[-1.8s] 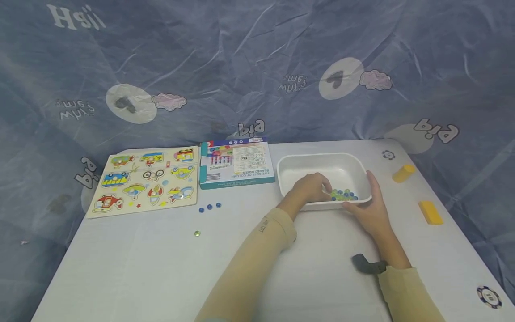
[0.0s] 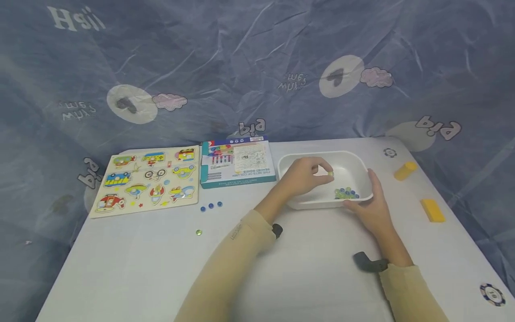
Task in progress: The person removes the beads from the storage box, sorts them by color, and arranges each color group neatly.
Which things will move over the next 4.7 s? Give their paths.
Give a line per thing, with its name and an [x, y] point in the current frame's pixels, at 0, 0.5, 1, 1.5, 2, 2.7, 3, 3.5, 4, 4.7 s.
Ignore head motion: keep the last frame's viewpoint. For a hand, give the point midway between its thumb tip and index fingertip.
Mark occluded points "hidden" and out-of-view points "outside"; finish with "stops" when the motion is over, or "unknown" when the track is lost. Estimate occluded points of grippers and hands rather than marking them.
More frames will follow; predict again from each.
yellow-green glass bead: [332, 174] [301, 197] [222, 210] [211, 224] [210, 227] [209, 228] [210, 230] stops
left hand: [340, 176] [308, 199] [228, 214] [216, 227] [216, 232] [215, 232] [216, 234] [217, 234] [230, 220] [314, 201]

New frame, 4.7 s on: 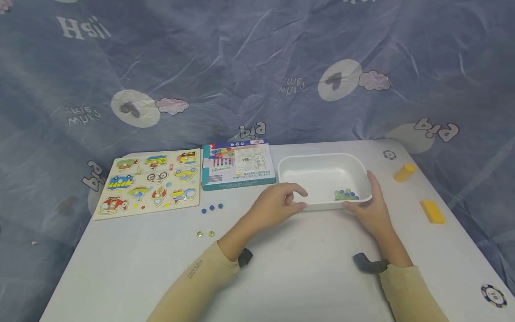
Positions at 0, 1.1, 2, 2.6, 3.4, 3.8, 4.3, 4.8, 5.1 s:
yellow-green glass bead: hidden hidden hidden hidden hidden hidden [348, 189] [332, 173] [301, 172]
left hand: [313, 201] [341, 192] [343, 198] [346, 198] [349, 200] [348, 200] [355, 190] [338, 174] [308, 176]

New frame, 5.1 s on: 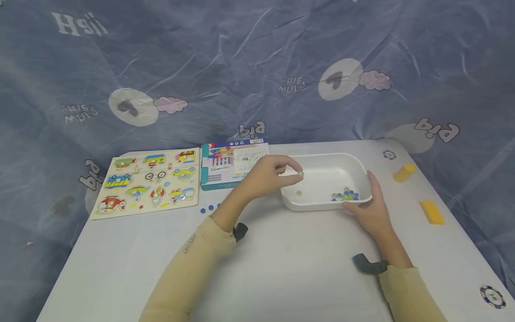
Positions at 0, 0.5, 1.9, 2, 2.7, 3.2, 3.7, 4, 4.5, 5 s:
yellow-green glass bead: [301, 174] [240, 201] [223, 228] stops
left hand: [308, 177] [246, 203] [229, 231] [229, 232] [236, 218] [287, 188] [302, 191] [297, 196] [301, 203] [306, 206]

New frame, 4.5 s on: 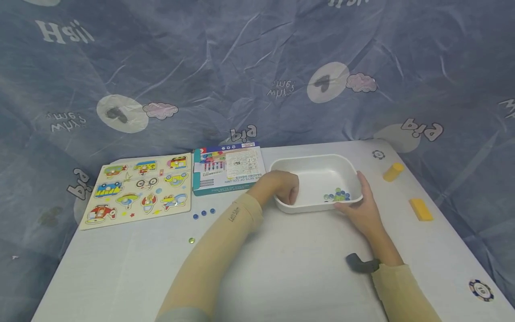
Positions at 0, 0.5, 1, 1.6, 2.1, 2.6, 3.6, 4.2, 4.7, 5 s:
yellow-green glass bead: hidden hidden hidden [303, 179] [244, 196] [228, 219] [229, 230] [229, 231] [230, 231] hidden
left hand: [294, 204] [298, 207] [305, 200] [307, 180] [251, 198] [234, 221] [235, 232] [236, 233] [238, 232] [248, 218]

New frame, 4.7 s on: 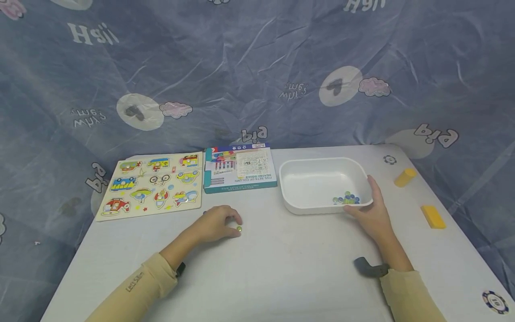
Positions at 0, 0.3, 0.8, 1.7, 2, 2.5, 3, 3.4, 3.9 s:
blue glass bead: hidden hidden hidden hidden hidden hidden hidden [338, 201] [342, 191]
left hand: [247, 230] [257, 217] [299, 192] [317, 201] [318, 203] [329, 203] [340, 203] [343, 205] [349, 193]

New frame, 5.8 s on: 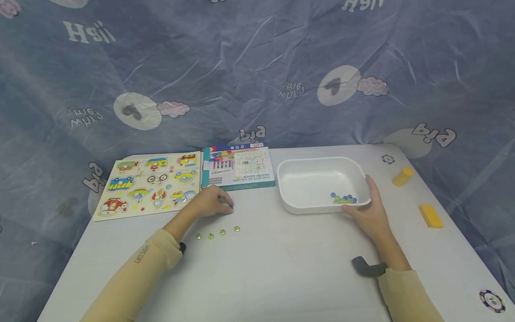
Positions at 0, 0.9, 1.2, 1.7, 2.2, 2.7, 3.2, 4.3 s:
left hand: [238, 209] [236, 208] [248, 199] [306, 187] [330, 194] [340, 203] [343, 207] [347, 202]

